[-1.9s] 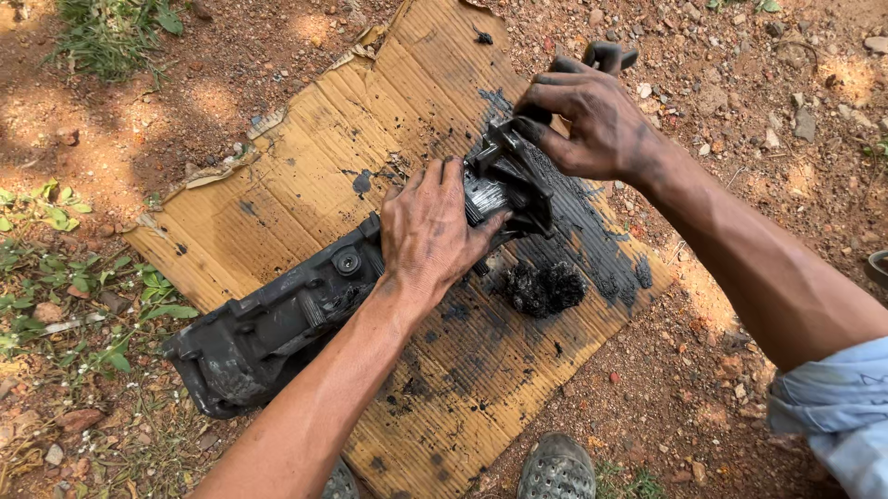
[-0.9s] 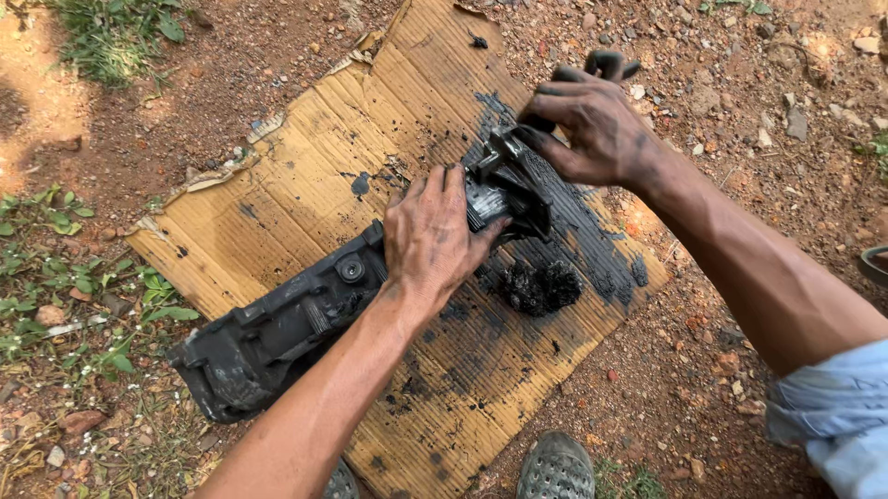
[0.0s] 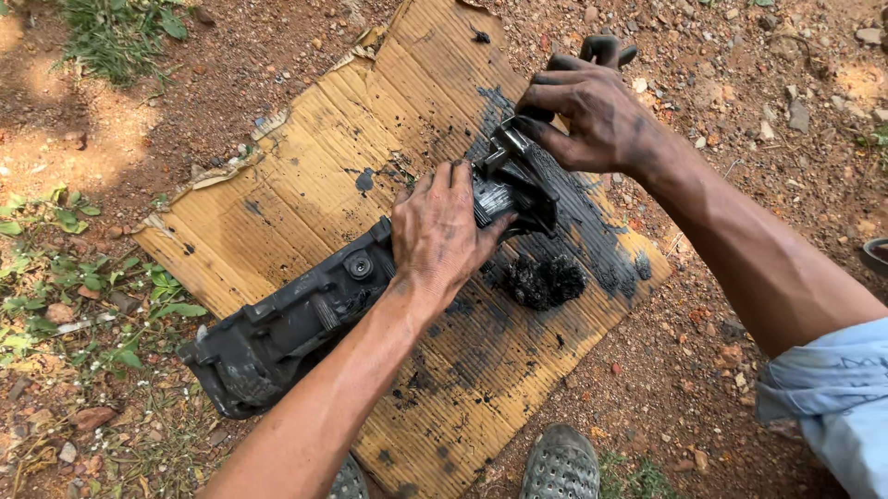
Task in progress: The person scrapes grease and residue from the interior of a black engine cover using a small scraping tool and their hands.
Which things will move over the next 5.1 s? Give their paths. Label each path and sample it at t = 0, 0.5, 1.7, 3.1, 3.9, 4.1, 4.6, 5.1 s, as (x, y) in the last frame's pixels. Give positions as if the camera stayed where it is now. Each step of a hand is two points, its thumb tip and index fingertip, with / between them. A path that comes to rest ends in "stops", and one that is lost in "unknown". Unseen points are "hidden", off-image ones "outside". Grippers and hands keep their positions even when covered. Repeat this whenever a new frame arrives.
black engine cover: (369, 277) (369, 276) (368, 274) (379, 273) (385, 266) stops
small black-handled scraping tool: (572, 89) (585, 100) (605, 87) (549, 66) (518, 61) (516, 55) (518, 58) (622, 177)
left hand: (514, 221)/(461, 169) (513, 222)/(461, 172) (510, 217)/(460, 163) (517, 211)/(468, 168) (521, 207)/(471, 164) stops
right hand: (539, 136)/(536, 128) (538, 135)/(541, 128) (545, 130)/(537, 120) (527, 146)/(534, 138) (512, 130)/(533, 120) (519, 125)/(537, 114) (529, 133)/(537, 120) (613, 176)/(611, 163)

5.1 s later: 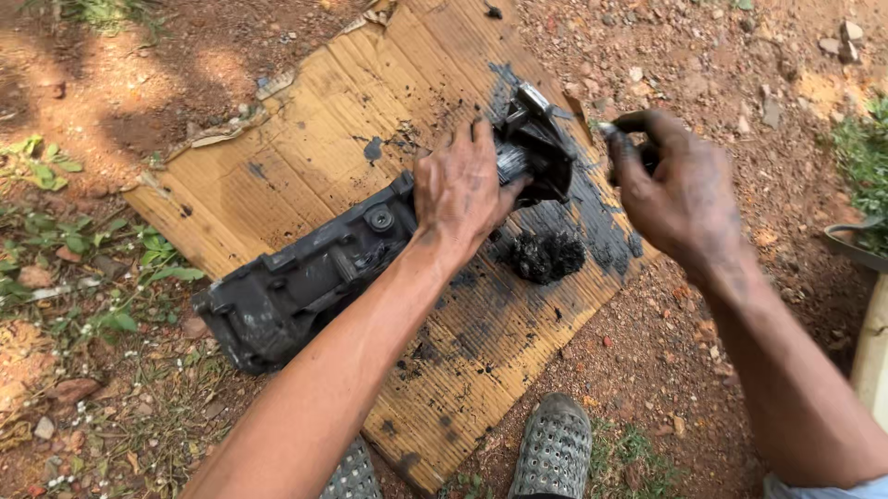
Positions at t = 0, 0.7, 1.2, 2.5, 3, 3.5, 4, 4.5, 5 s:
small black-handled scraping tool: (631, 150) (545, 216) (533, 214) (518, 226) (503, 220) (491, 209) (488, 211) stops
left hand: (528, 179)/(477, 128) (513, 190)/(489, 134) (479, 169)/(486, 131) (466, 182)/(472, 129) (478, 215)/(476, 143) (466, 196)/(468, 137) (464, 200)/(469, 144) (454, 199)/(466, 144) (456, 201)/(464, 143)
right hand: (624, 147)/(619, 137) (545, 170)/(541, 191) (541, 177)/(527, 193) (523, 183)/(505, 203) (499, 196)/(522, 155) (487, 187)/(507, 154) (490, 184)/(509, 150) (487, 188)/(507, 147) (485, 182)/(501, 150)

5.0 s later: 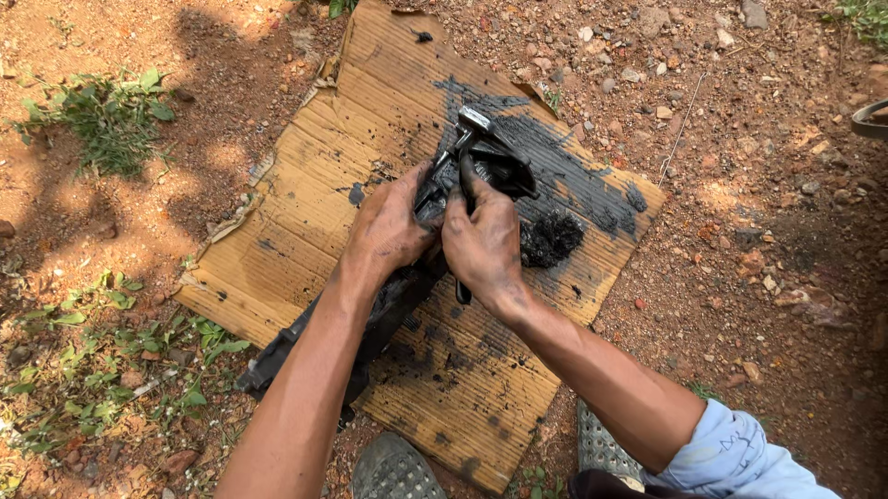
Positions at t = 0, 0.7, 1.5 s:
small black-handled scraping tool: (466, 219) (468, 213) (476, 203)
right hand: (456, 192)/(464, 156) (458, 181)/(469, 145) (466, 175)/(475, 143)

